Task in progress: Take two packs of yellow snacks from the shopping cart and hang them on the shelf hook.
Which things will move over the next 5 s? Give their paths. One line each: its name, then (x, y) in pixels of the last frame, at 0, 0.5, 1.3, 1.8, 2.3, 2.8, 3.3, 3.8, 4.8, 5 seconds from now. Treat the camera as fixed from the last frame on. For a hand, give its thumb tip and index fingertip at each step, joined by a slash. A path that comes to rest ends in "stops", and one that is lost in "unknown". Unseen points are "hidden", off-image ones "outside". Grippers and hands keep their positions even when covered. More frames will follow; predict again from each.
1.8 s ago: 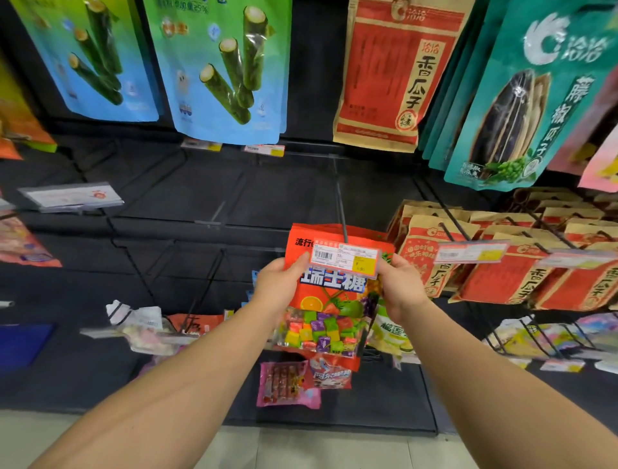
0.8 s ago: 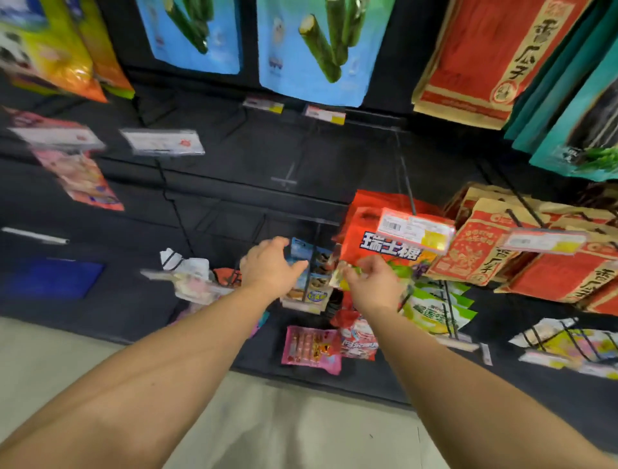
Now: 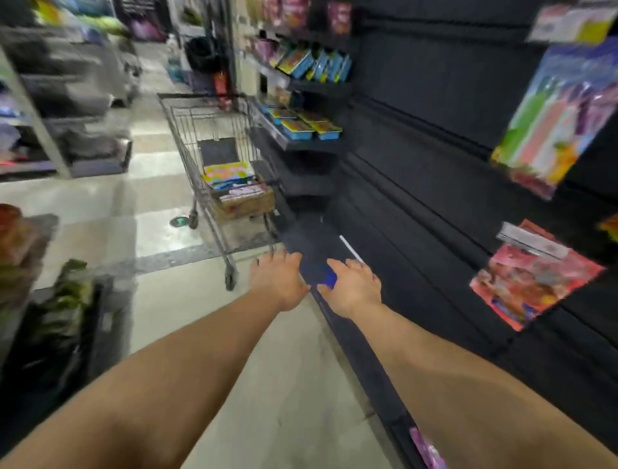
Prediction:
yellow gummy worm pack: (228, 174) (228, 174) (228, 174) (228, 174) (228, 174) (227, 175) (231, 163) (244, 128) (321, 222) (357, 269)
yellow gummy worm pack: hidden hidden hidden hidden hidden (225, 171) (227, 165) (259, 132) (374, 231) (404, 271)
left hand: (312, 282)/(298, 255) (260, 192)/(247, 177) (194, 145)/(190, 136) (212, 145)/(209, 139) (223, 162)/(223, 163) (231, 166)/(227, 175) (236, 160)/(238, 168) (262, 122)/(273, 133) (396, 202)/(418, 228) (439, 255)/(446, 269)
right hand: (319, 282)/(330, 257) (273, 188)/(277, 174) (213, 146)/(219, 142) (241, 141)/(250, 141) (243, 165)/(253, 171) (242, 177)/(242, 179) (249, 162)/(249, 169) (266, 135)/(264, 139) (369, 260)/(362, 269) (418, 319)/(415, 338)

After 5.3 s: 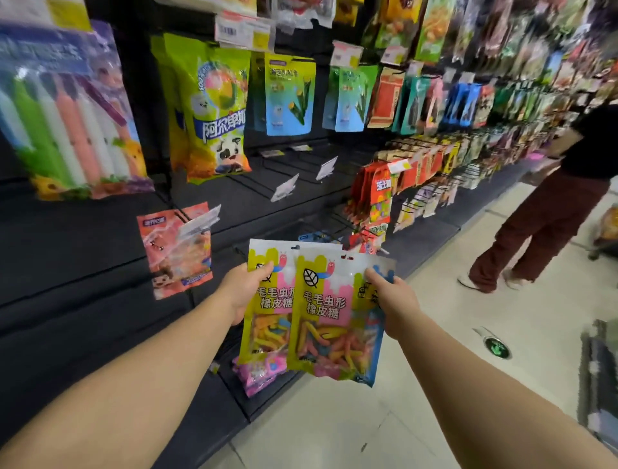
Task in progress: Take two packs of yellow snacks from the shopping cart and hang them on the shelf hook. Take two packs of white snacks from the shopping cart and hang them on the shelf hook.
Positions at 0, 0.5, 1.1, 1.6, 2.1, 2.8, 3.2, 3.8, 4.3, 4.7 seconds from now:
yellow gummy worm pack: (339, 316) (401, 267) (381, 210) (369, 192) (368, 195) (347, 169) (347, 169) hidden hidden hidden
yellow gummy worm pack: (272, 304) (331, 275) (330, 230) (320, 224) (321, 232) (354, 203) (354, 208) (347, 198) stops
left hand: (273, 264)/(271, 266) (333, 238)/(328, 246) (328, 201)/(323, 211) (311, 200)/(309, 206) (310, 211)/(305, 218) (344, 185)/(343, 188) (345, 186)/(345, 190) (336, 211)/(315, 207) (215, 376)/(160, 387) unknown
right hand: (362, 268)/(363, 277) (402, 237)/(401, 245) (384, 186)/(382, 201) (365, 173)/(363, 184) (358, 177)/(360, 186) (364, 177)/(362, 183) (360, 181)/(361, 185) (343, 207)/(339, 204) (220, 363)/(183, 342) outside

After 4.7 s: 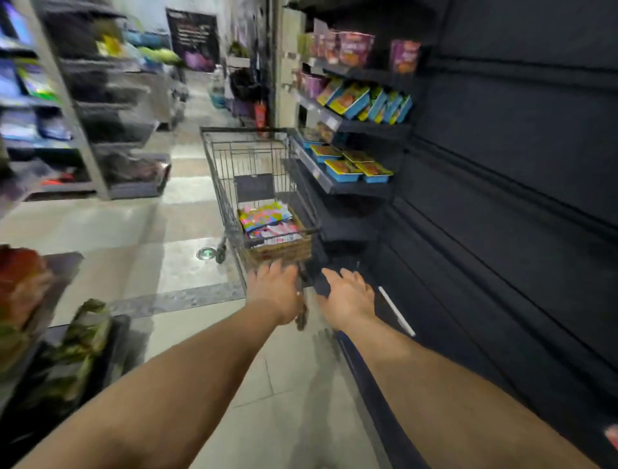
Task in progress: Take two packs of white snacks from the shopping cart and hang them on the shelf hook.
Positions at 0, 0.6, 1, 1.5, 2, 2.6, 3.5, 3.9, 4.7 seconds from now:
yellow gummy worm pack: (265, 216) (265, 216) (265, 216) (265, 216) (265, 216) (265, 215) (280, 179) (264, 188) (410, 417)
yellow gummy worm pack: hidden hidden hidden hidden hidden hidden (290, 177) (302, 199) (481, 393)
left hand: (304, 294)/(294, 269) (257, 211)/(245, 196) (226, 187)/(220, 179) (248, 182)/(245, 174) (254, 196)/(256, 191) (270, 205)/(268, 210) (296, 167)/(302, 183) (316, 183)/(317, 198) (563, 383)/(577, 422)
right hand: (321, 292)/(325, 266) (273, 206)/(274, 195) (248, 188)/(252, 182) (274, 185)/(283, 184) (279, 195)/(288, 199) (280, 219)/(287, 228) (304, 189)/(303, 195) (297, 210)/(292, 214) outside

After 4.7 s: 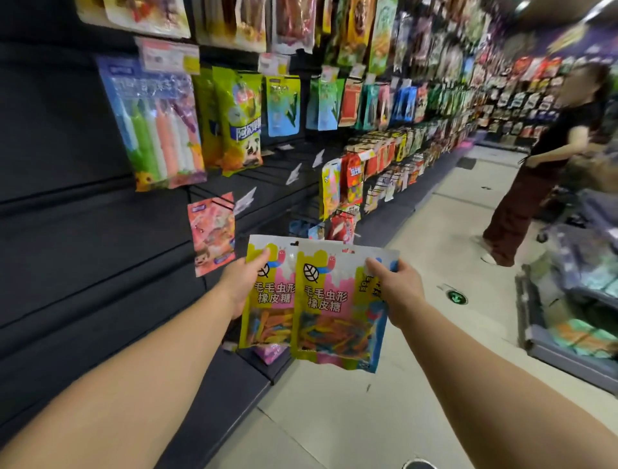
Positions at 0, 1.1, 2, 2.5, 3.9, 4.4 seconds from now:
yellow gummy worm pack: (342, 306) (384, 204) (351, 177) (348, 176) hidden hidden
yellow gummy worm pack: (270, 293) (354, 204) (327, 192) (344, 187) (348, 169) (349, 175)
left hand: (274, 243)/(275, 250) (333, 192)/(330, 205) (299, 187)/(293, 202) (314, 189)/(311, 196) (328, 182)/(316, 191) (312, 221)/(292, 220)
right hand: (366, 258)/(371, 262) (380, 189)/(380, 192) (345, 167)/(346, 172) (336, 167)/(336, 173) (341, 173)/(342, 173) (314, 220)/(297, 211)

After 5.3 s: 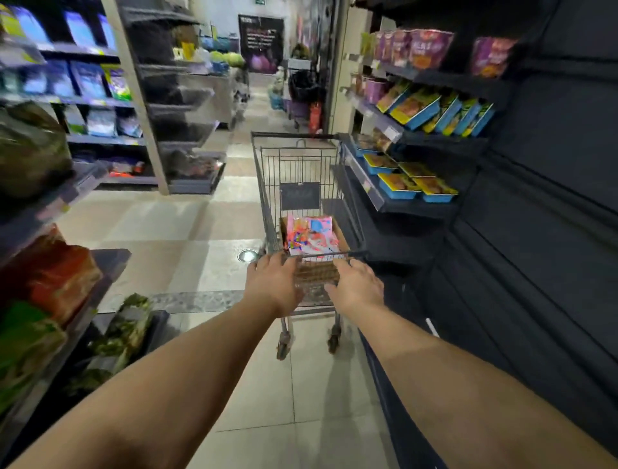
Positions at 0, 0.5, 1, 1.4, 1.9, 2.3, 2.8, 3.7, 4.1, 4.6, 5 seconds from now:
white White Rabbit candy pack: hidden hidden hidden hidden (316, 253) (316, 253) (329, 257) (318, 240) (325, 222) (239, 323) outside
white White Rabbit candy pack: hidden hidden hidden hidden (330, 237) (330, 237) (326, 231) (327, 225) (341, 212) (287, 288) (369, 444)
left hand: (306, 287)/(296, 254) (260, 228)/(255, 213) (279, 212)/(281, 204) (303, 210)/(307, 200) (320, 231)/(328, 228) (326, 248)/(341, 246) (323, 241)/(325, 245) (328, 225)/(332, 229) (346, 214)/(348, 217) (299, 292)/(298, 314) outside
right hand: (327, 283)/(336, 260) (290, 231)/(298, 220) (305, 221)/(314, 219) (331, 215)/(340, 216) (331, 234)/(341, 239) (325, 245)/(331, 253) (335, 246)/(330, 254) (331, 232)/(325, 234) (340, 217)/(326, 216) (260, 319)/(261, 320) outside

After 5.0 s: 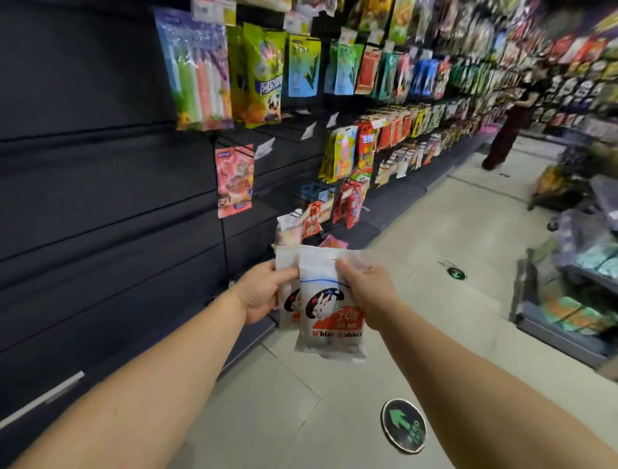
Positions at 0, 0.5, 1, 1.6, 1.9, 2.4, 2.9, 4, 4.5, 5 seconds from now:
white White Rabbit candy pack: (333, 303) (346, 218) (376, 183) (347, 158) (335, 149) (326, 146) hidden hidden hidden hidden
white White Rabbit candy pack: (289, 290) (316, 214) (341, 183) (315, 172) (311, 169) (317, 168) (327, 147) (328, 146) hidden hidden
left hand: (299, 271)/(308, 268) (319, 188)/(325, 196) (333, 163)/(331, 172) (304, 157)/(304, 163) (302, 155)/(301, 161) (307, 154)/(305, 160) (315, 139)/(316, 141) (309, 176)/(292, 175) (252, 325)/(218, 346) outside
right hand: (336, 263)/(334, 270) (350, 190)/(348, 198) (374, 167)/(372, 171) (345, 141)/(345, 148) (335, 133)/(335, 143) (322, 134)/(322, 139) (332, 127)/(326, 137) (309, 173)/(302, 171) (246, 311)/(209, 312) outside

